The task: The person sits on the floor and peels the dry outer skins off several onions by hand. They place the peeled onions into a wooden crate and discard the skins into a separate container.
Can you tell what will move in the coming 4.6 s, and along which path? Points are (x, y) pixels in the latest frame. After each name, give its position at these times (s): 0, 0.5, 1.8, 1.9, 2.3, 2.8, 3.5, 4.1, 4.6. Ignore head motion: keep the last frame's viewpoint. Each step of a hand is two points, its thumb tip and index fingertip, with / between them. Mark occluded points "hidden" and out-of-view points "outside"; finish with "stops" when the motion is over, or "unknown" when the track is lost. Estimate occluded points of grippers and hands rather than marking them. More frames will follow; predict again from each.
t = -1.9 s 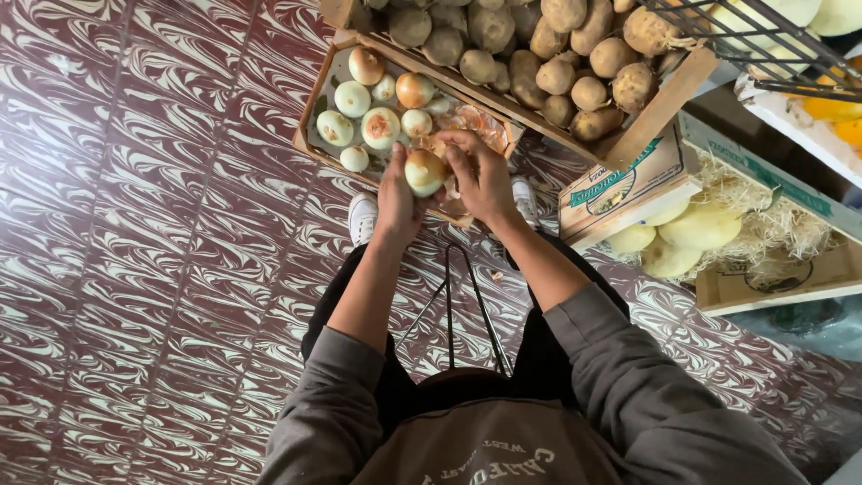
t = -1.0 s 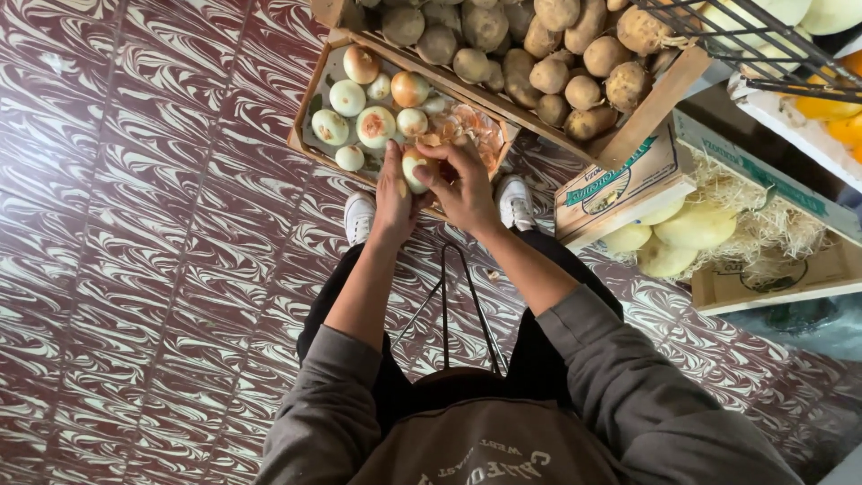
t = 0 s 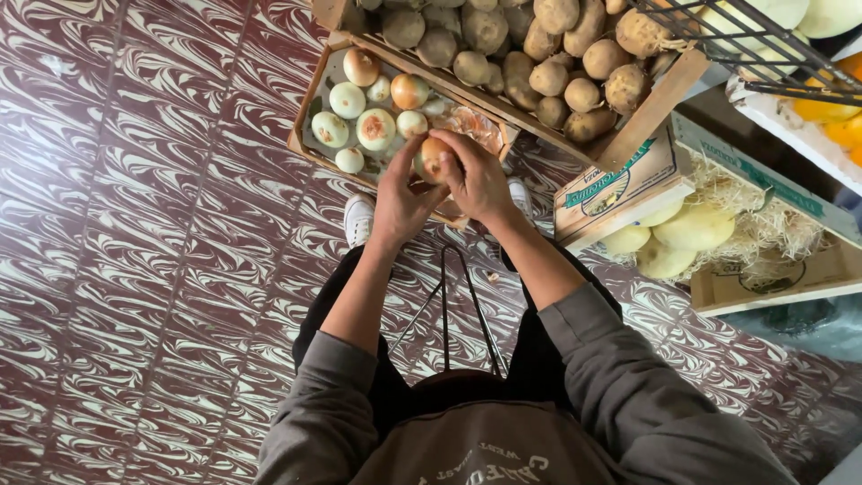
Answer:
small white onion with brown skin: (432, 159) (428, 166) (413, 165) (415, 166) (410, 164) (415, 179) (409, 211) (405, 193) (405, 177)
left hand: (453, 181)/(422, 129) (440, 190)/(423, 135) (435, 179)/(409, 136) (438, 184)/(411, 138) (440, 188)/(411, 139) (440, 206)/(416, 160) (427, 229)/(406, 181) (414, 215)/(404, 168) (416, 206)/(394, 155)
right hand: (440, 151)/(427, 129) (440, 175)/(432, 141) (431, 160)/(437, 162) (441, 159)/(447, 159) (424, 164)/(423, 149) (441, 163)/(448, 162) (421, 207)/(421, 185) (425, 191)/(424, 184) (428, 169)/(429, 169)

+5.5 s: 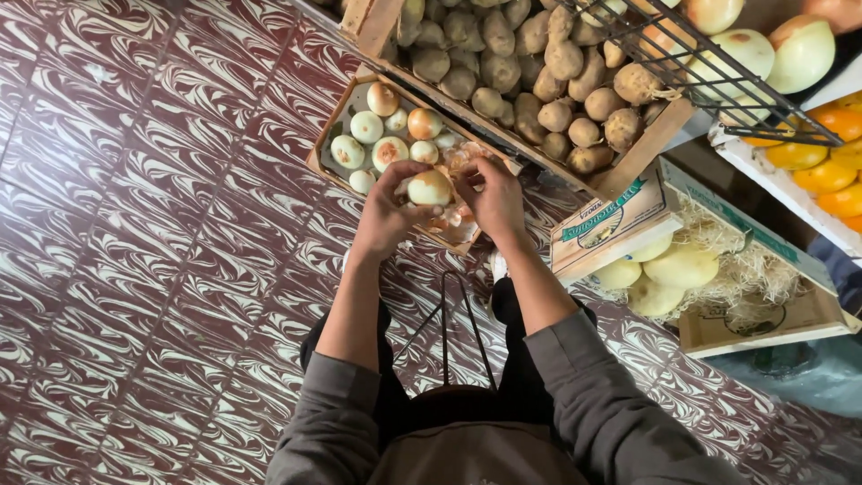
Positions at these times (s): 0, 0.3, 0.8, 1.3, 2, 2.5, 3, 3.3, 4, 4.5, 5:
left hand: (443, 210)/(425, 164) (441, 202)/(426, 162) (434, 212)/(433, 167) (436, 213)/(429, 169) (430, 181)/(420, 158) (436, 182)/(425, 161) (435, 181)/(426, 160) (415, 177)/(428, 155) (439, 202)/(428, 155) stops
right hand: (458, 175)/(461, 170) (444, 176)/(437, 160) (441, 195)/(442, 181) (442, 193)/(440, 185) (430, 192)/(436, 159) (445, 187)/(439, 170) (452, 178)/(452, 182) (463, 180)/(463, 178) (439, 187)/(445, 174) (443, 187)/(447, 173) (450, 184)/(449, 174)

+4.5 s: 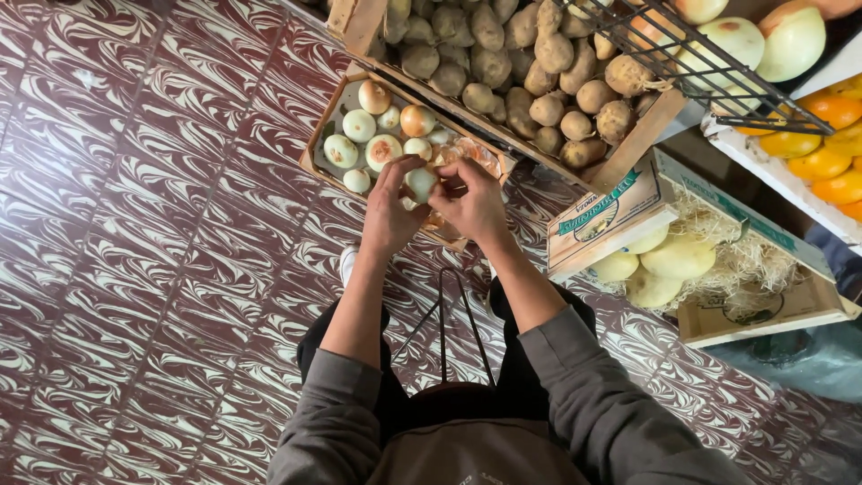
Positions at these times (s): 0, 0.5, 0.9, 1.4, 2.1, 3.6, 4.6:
left hand: (433, 202)/(423, 160) (432, 204)/(422, 160) (429, 193)/(402, 151) (432, 193)/(400, 153) (438, 207)/(415, 160) (401, 164)/(422, 181) (413, 171)/(424, 165)
right hand: (435, 185)/(439, 171) (442, 182)/(441, 172) (428, 178)/(430, 171) (425, 178)/(429, 159) (445, 177)/(438, 169) (420, 189)/(415, 167) (426, 184)/(424, 161)

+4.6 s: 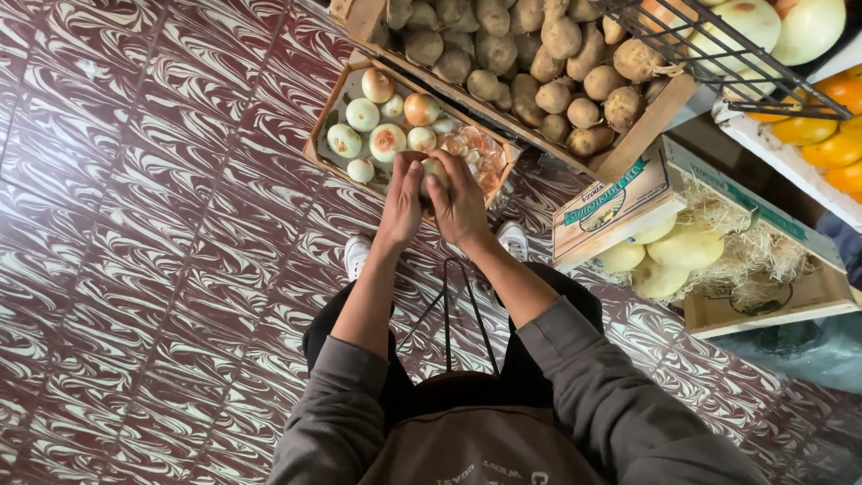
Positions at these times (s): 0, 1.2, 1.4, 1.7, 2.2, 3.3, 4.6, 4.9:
small white onion with brown skin: (432, 175) (422, 179) (413, 176) (412, 171) (418, 172) (418, 170) (429, 164) (420, 179)
left hand: (416, 160)/(428, 154) (414, 159)/(422, 151) (399, 157)/(414, 151) (394, 159)/(401, 153) (407, 162)/(409, 152) (401, 153)/(413, 143) (416, 160)/(429, 142) (401, 151)/(424, 160)
right hand: (429, 174)/(427, 150) (449, 162)/(452, 160) (453, 162)/(450, 155) (442, 158)/(438, 154) (441, 167)/(444, 167) (426, 179)/(436, 161) (434, 166)/(431, 138) (433, 155)/(421, 148)

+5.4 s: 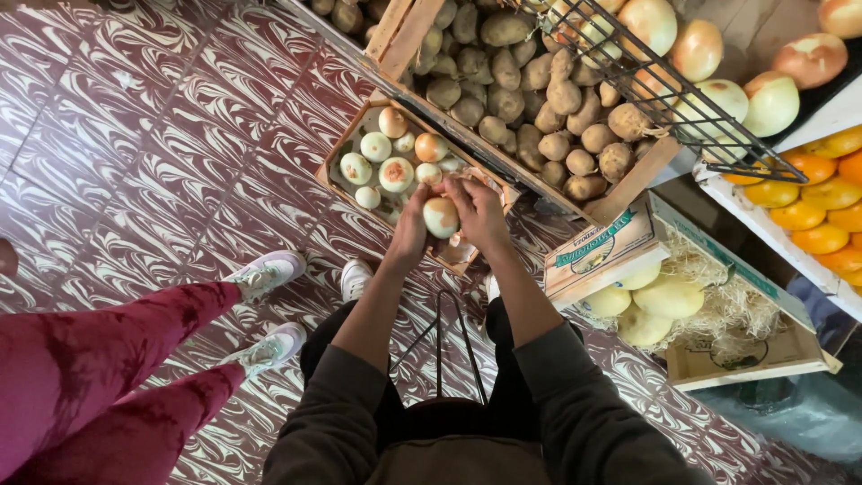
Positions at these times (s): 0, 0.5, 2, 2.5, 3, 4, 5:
small white onion with brown skin: (440, 217) (431, 208) (421, 205) (430, 208) (422, 201) (428, 195) (370, 177)
left hand: (421, 180)/(449, 197) (411, 168)/(430, 190) (399, 169)/(424, 191) (422, 177)/(428, 185) (400, 182)/(422, 183) (425, 186)/(432, 167) (414, 187)/(411, 178)
right hand: (442, 180)/(433, 185) (441, 214)/(434, 188) (435, 204)/(435, 185) (449, 191)/(452, 192) (445, 199)/(440, 187) (438, 203)/(443, 178) (363, 182)/(376, 174)

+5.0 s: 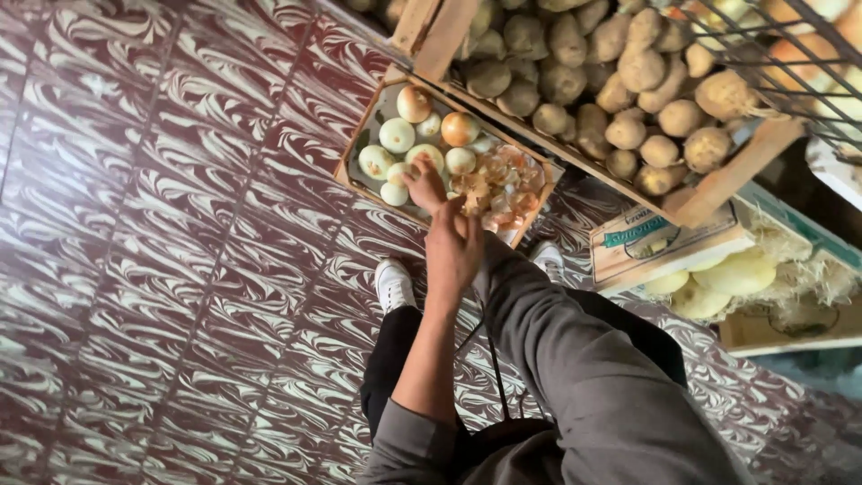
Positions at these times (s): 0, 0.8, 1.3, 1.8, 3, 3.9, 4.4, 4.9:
left hand: (479, 215)/(471, 199) (494, 203)/(485, 194) (500, 202)/(495, 195) (470, 191)/(463, 187) (523, 203)/(521, 193) (452, 195)/(443, 188) (464, 190)/(463, 184) (476, 193)/(474, 192)

